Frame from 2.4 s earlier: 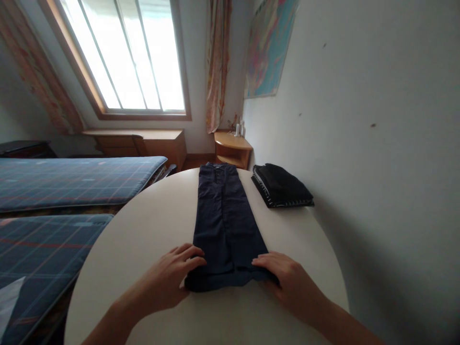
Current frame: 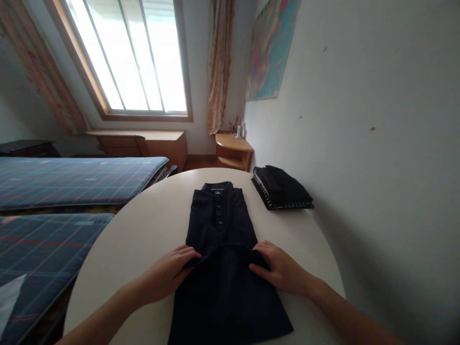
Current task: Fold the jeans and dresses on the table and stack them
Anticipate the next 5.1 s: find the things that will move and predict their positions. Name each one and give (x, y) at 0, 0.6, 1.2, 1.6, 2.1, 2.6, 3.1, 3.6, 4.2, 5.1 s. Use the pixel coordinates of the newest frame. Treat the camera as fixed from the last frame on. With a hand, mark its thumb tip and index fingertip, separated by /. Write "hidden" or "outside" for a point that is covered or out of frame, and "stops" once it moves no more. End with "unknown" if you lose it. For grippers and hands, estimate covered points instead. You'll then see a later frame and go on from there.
navy blue polo shirt: (226, 261) (225, 261) (225, 241) (223, 242) (225, 258) (223, 252) (223, 250) stops
left hand: (191, 265)/(202, 262) (200, 273)/(207, 257) (204, 206)/(205, 208) (206, 212)/(208, 212) (206, 233)/(206, 233) (205, 199)/(201, 200) (206, 197)/(205, 197) (204, 194)/(204, 195) (202, 197)/(202, 196) (221, 218)/(220, 205)
right hand: (249, 265)/(253, 264) (245, 267)/(241, 253) (242, 201)/(235, 196) (238, 210)/(232, 204) (242, 230)/(235, 224) (244, 195)/(238, 190) (238, 198)/(235, 195) (239, 197)/(227, 195) (233, 197)/(228, 192) (221, 213)/(219, 204)

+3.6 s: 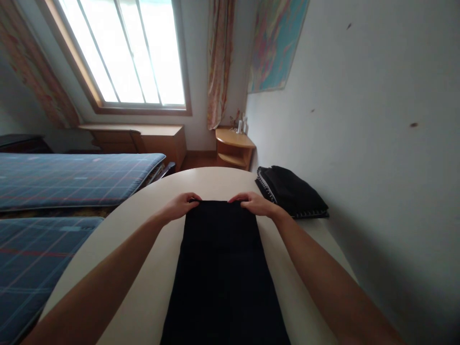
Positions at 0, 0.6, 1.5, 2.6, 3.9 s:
navy blue polo shirt: (224, 266) (223, 267) (223, 268) (212, 248) (214, 253)
left hand: (201, 203)/(201, 202) (199, 205)/(199, 203) (221, 231)/(221, 214) (236, 248)/(228, 219) (242, 272)/(232, 229)
right hand: (242, 206)/(229, 203) (235, 204)/(229, 198) (221, 224)/(218, 212) (233, 219)/(238, 207) (252, 213)/(255, 212)

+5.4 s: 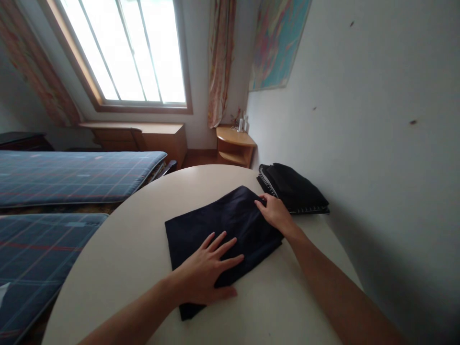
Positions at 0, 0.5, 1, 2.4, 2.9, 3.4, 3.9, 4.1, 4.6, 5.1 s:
navy blue polo shirt: (219, 243) (233, 238) (216, 247) (216, 248) (218, 247) (219, 248) (233, 260) (242, 259) (254, 249) (279, 191)
left hand: (235, 293)/(247, 257) (209, 228)/(210, 219) (184, 217)/(183, 211) (182, 217)/(184, 213) (183, 213)/(186, 208) (205, 228)/(207, 214) (223, 238)/(220, 218) (235, 237)/(231, 216) (233, 218)/(230, 204) (224, 218)/(219, 207)
right hand: (256, 201)/(258, 198) (263, 192)/(265, 188) (218, 210)/(219, 208) (216, 292)/(211, 287) (203, 311)/(202, 289) (202, 282)/(197, 257) (242, 224)/(247, 230) (247, 223)/(253, 228) (256, 216)/(250, 209) (271, 168)/(265, 165)

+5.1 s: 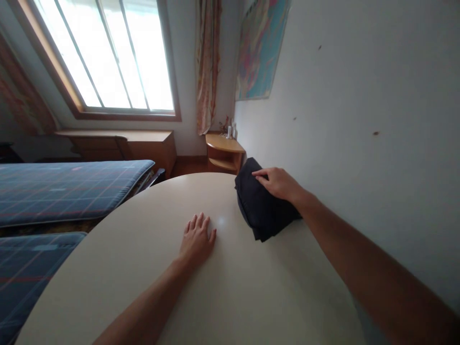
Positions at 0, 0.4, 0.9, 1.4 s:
navy blue polo shirt: (266, 200) (285, 180) (280, 189) (281, 192)
right hand: (257, 177)/(252, 174) (281, 161)/(277, 160) (268, 173)/(269, 173) (261, 174)/(260, 172)

